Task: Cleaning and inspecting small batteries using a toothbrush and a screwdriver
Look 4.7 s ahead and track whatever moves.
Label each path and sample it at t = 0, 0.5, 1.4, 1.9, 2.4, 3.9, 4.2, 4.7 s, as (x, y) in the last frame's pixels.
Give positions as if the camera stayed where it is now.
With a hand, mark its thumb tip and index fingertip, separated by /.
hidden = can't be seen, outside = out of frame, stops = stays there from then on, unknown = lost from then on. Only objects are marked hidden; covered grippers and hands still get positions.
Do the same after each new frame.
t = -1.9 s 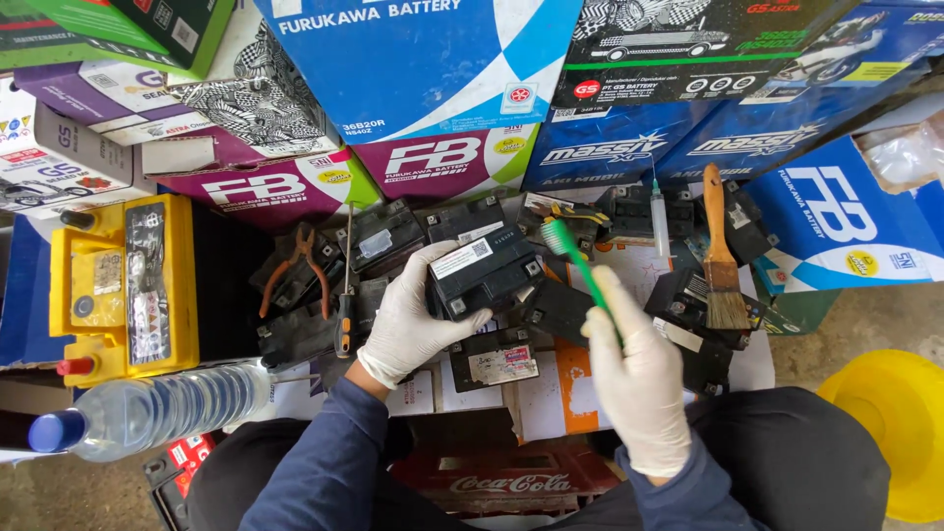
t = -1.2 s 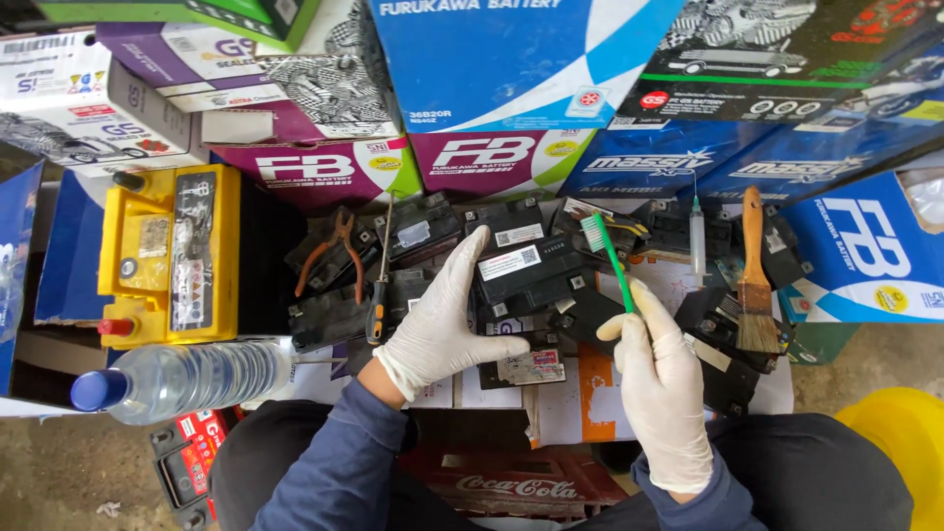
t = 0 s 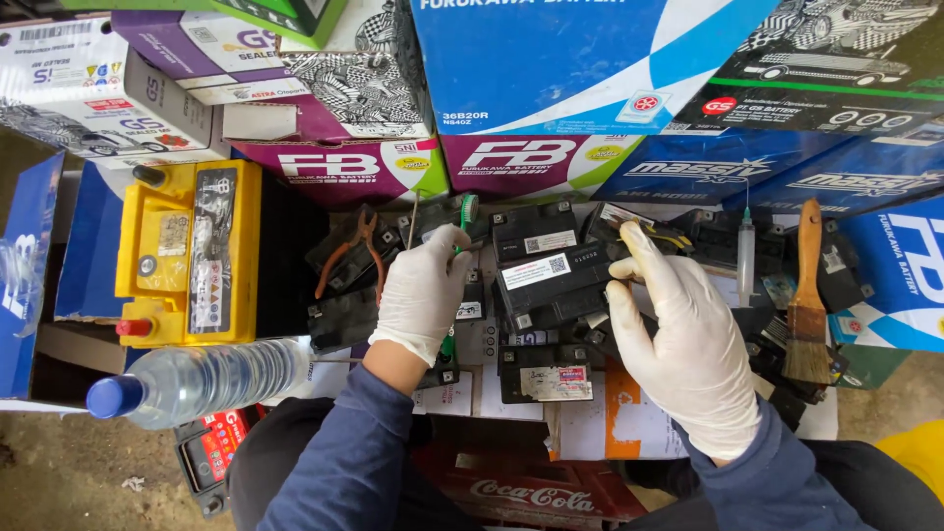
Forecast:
green toothbrush: (460, 258) (458, 224) (475, 255) stops
screwdriver with orange and black handle: (413, 221) (413, 221) (413, 221) (413, 221) (413, 221) (413, 221) (408, 257) (393, 266)
left hand: (463, 256)/(464, 248) (454, 261)/(460, 235) (543, 338)/(530, 220) (535, 346)/(543, 227) (534, 340)/(543, 228) (411, 280)/(399, 235) (412, 304)/(396, 241) (396, 312)/(368, 229)
right hand: (618, 291)/(630, 226) (614, 296)/(622, 236) (635, 321)/(650, 254) (578, 339)/(596, 226) (594, 341)/(621, 235) (587, 341)/(612, 231) (587, 343)/(611, 230) (597, 353)/(642, 223)

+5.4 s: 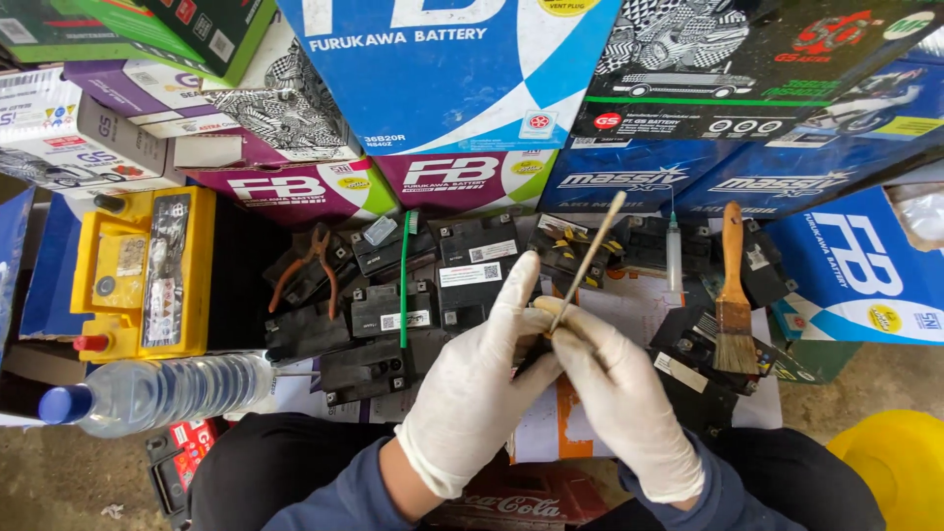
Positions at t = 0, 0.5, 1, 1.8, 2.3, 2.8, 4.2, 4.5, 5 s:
screwdriver with orange and black handle: (569, 299) (632, 229) (602, 263) (642, 304) (618, 295) (641, 257) (636, 264) (641, 263) (615, 270)
left hand: (557, 357)/(529, 257) (514, 299)/(502, 224) (485, 305)/(484, 263) (481, 296)/(487, 266) (484, 296)/(489, 265) (484, 298)/(488, 265) (481, 292)/(484, 263) (480, 293)/(485, 263) (463, 290)/(486, 260)
right hand: (558, 343)/(546, 305) (643, 239)/(615, 212) (618, 299)/(597, 249) (676, 325)/(647, 301) (653, 318)/(633, 282) (711, 241)/(713, 196) (692, 245)/(689, 217) (697, 243)/(692, 218) (664, 252)/(650, 235)

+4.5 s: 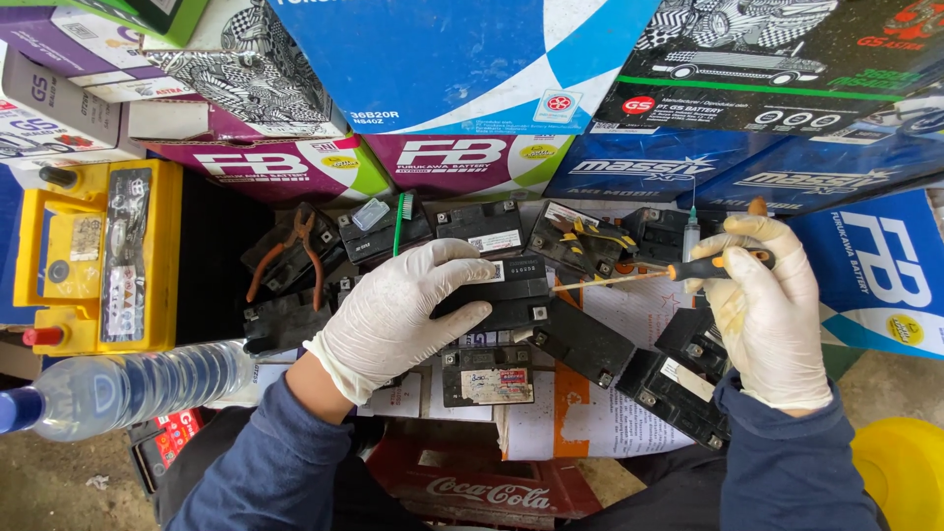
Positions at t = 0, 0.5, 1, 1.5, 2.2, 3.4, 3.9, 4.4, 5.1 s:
screwdriver with orange and black handle: (664, 273) (635, 279) (626, 279) (618, 284) (596, 308) (591, 310) stops
left hand: (486, 305)/(493, 272) (467, 301)/(494, 270) (457, 298)/(492, 270) stops
right hand: (729, 255)/(727, 227) (691, 262)/(677, 243) (682, 261)/(671, 243) (673, 273)/(665, 251) (622, 322)/(612, 293) (609, 322)/(597, 293) (612, 306)/(596, 292) (607, 325)/(595, 299) (610, 315)/(596, 297)

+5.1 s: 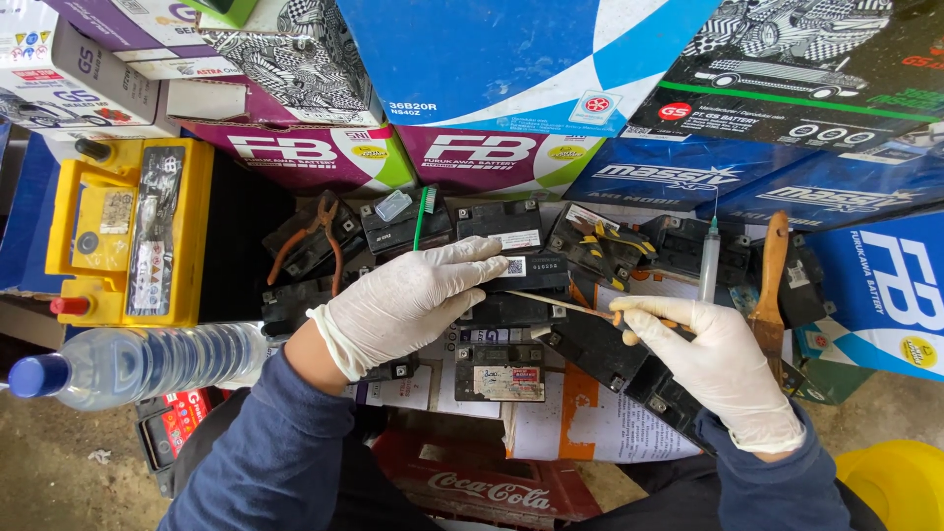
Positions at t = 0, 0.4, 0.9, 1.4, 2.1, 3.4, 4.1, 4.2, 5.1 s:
screwdriver with orange and black handle: (609, 316) (611, 318) (610, 317) (607, 316) (600, 313) (602, 292) (619, 265) (620, 263) (621, 250)
black battery cover strip: (518, 285) (517, 285) (520, 284) (517, 280) (509, 274) (461, 175) (431, 221) (420, 215) (510, 285)
left hand: (483, 292)/(512, 263) (482, 293)/(510, 264) (488, 298)/(512, 262) (490, 291)/(514, 262) (485, 273)/(505, 263) (447, 224)/(463, 199) (414, 254)/(419, 230) (405, 255)/(410, 224) (467, 300)/(479, 252)
right hand: (633, 321)/(617, 302) (634, 321)/(618, 307) (634, 312)/(612, 311) (634, 310)/(612, 309) (627, 314)/(608, 301) (641, 302)/(616, 285) (648, 288)/(634, 260) (648, 287)/(636, 260) (636, 272)/(636, 241)

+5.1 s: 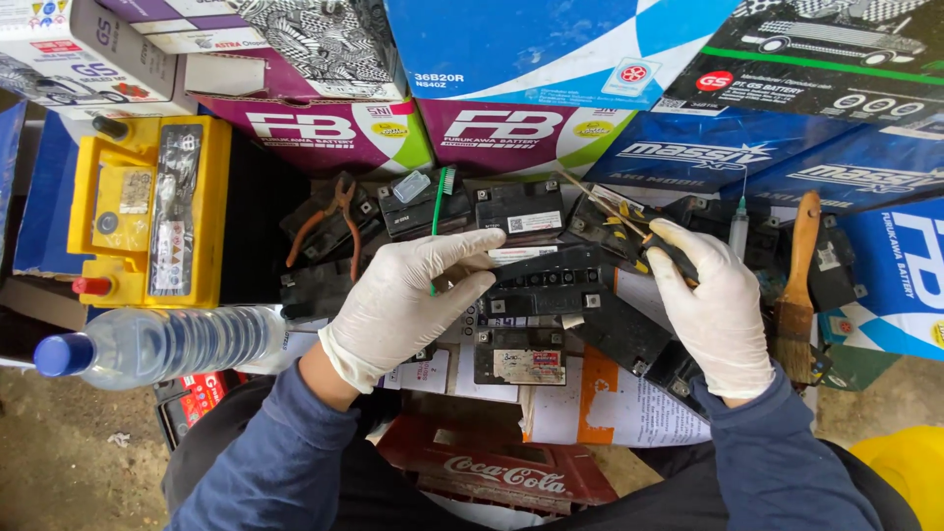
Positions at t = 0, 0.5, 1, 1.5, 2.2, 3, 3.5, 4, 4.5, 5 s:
screwdriver with orange and black handle: (642, 233) (650, 234) (667, 225) (630, 236) (392, 226) (411, 237) (420, 241) (441, 210) stops
black battery cover strip: (534, 265) (560, 275) (571, 280) (571, 280) (571, 280) (571, 280) (571, 280) (566, 277) (573, 272) (599, 275)
left hand: (486, 283)/(500, 233) (505, 277)/(523, 243) (492, 248)/(506, 211) (556, 302)/(570, 255) (419, 250)/(389, 261) (415, 258)/(389, 214) (430, 235)/(411, 194) (498, 291)/(501, 253) (510, 288)/(528, 259) (539, 286)/(548, 268)
right hand: (658, 255)/(657, 224) (663, 257)/(661, 227) (682, 251)/(678, 216) (640, 307)/(676, 239) (631, 301)/(640, 254) (602, 301)/(613, 263) (601, 295)/(615, 270) (605, 304)/(617, 278) (605, 292)/(612, 266) (616, 291)/(617, 258)

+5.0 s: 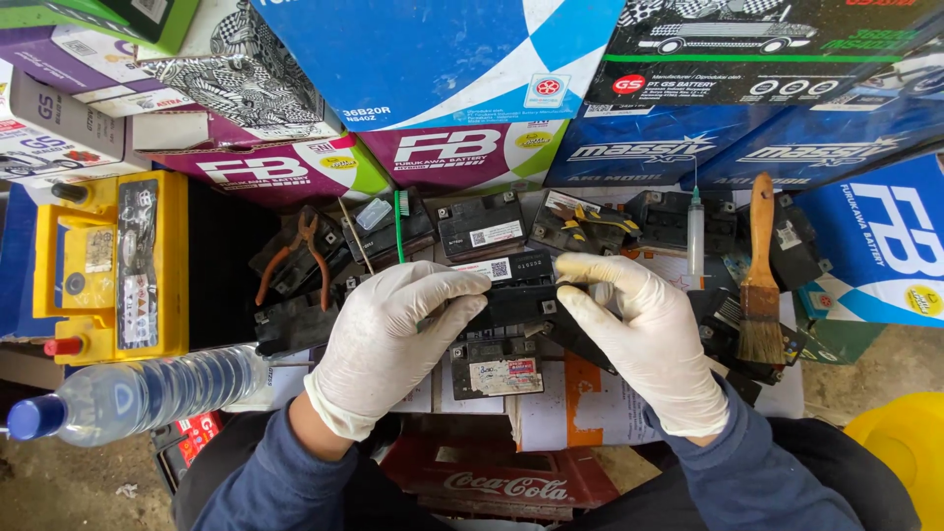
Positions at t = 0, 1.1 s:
left hand: (479, 300)/(483, 282) (460, 269)/(465, 229)
right hand: (562, 295)/(559, 263) (677, 225)/(678, 225)

